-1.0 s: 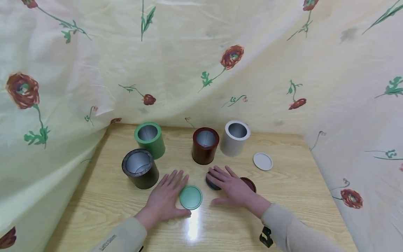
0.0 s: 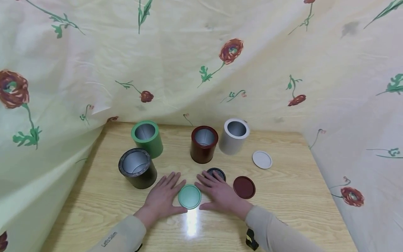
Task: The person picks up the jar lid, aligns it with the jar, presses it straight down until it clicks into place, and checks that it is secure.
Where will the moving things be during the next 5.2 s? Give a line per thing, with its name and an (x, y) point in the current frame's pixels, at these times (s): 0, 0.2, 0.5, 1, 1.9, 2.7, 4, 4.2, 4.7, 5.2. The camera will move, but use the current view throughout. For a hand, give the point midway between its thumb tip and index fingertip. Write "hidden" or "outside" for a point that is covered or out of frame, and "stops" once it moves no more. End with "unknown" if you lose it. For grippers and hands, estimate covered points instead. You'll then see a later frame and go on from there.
green round lid: (190, 197) (190, 197) (190, 197) (191, 196) (196, 190) (180, 168) (150, 133) (149, 133) (145, 130) (143, 131)
left hand: (193, 195) (193, 196) (193, 196) (194, 197) (198, 191) (182, 169) (152, 134) (151, 133) (146, 131) (145, 132)
right hand: (204, 195) (203, 195) (202, 196) (202, 196) (208, 190) (194, 168) (164, 132) (163, 132) (157, 129) (155, 129)

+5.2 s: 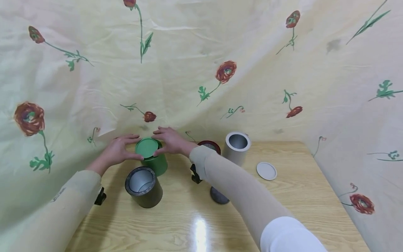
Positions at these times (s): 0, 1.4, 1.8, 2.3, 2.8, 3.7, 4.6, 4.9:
left hand: (149, 148) (151, 149) (153, 149) (155, 148) (155, 149) (155, 148) (162, 148) (174, 152)
right hand: (159, 146) (161, 147) (162, 147) (161, 147) (161, 148) (160, 147) (175, 151) (194, 156)

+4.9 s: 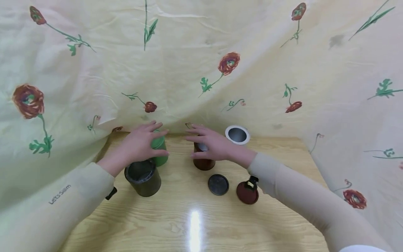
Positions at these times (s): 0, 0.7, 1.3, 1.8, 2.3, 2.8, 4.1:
left hand: (175, 143) (203, 171) (208, 181) (212, 183) (215, 186) stops
right hand: (195, 148) (231, 169) (233, 178) (233, 182) (231, 182) (230, 184) (227, 188)

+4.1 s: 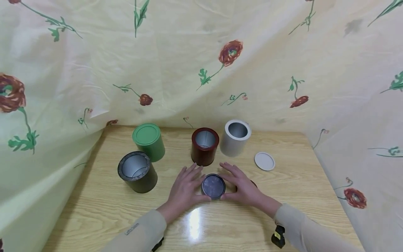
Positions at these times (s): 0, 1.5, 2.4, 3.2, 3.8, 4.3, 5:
black round lid: (213, 186) (190, 171) (160, 159) (140, 164) (136, 167) (136, 169) (137, 171)
left hand: (215, 187) (190, 172) (158, 162) (139, 165) (134, 168) stops
right hand: (226, 188) (205, 170) (174, 157) (155, 161) (150, 163) stops

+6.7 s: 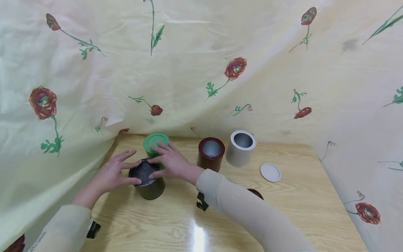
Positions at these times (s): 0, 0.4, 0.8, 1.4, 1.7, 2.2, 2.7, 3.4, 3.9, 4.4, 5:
left hand: (147, 173) (148, 170) (159, 162) (192, 162) (207, 169) (227, 187) (241, 195) (249, 197) (250, 198) (252, 199) (253, 200)
right hand: (156, 169) (160, 168) (179, 164) (218, 164) (235, 166) (255, 177) (262, 188) (267, 199) (266, 199) (265, 199) (262, 201)

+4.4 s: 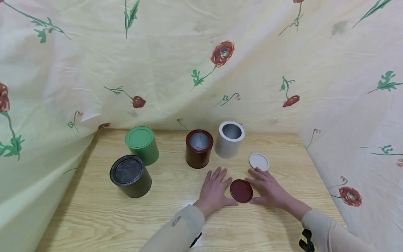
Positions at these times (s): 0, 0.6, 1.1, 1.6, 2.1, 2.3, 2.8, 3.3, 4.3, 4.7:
dark red round lid: (241, 191) (240, 192) (238, 194) (234, 191) (229, 186) (225, 182) (215, 166) (203, 153) (198, 142) (199, 141)
left hand: (242, 191) (242, 192) (241, 193) (236, 189) (230, 185) (226, 181) (215, 165) (205, 151) (200, 140) (201, 141)
right hand: (254, 190) (251, 192) (249, 195) (245, 190) (240, 186) (237, 182) (227, 165) (217, 151) (212, 140) (212, 141)

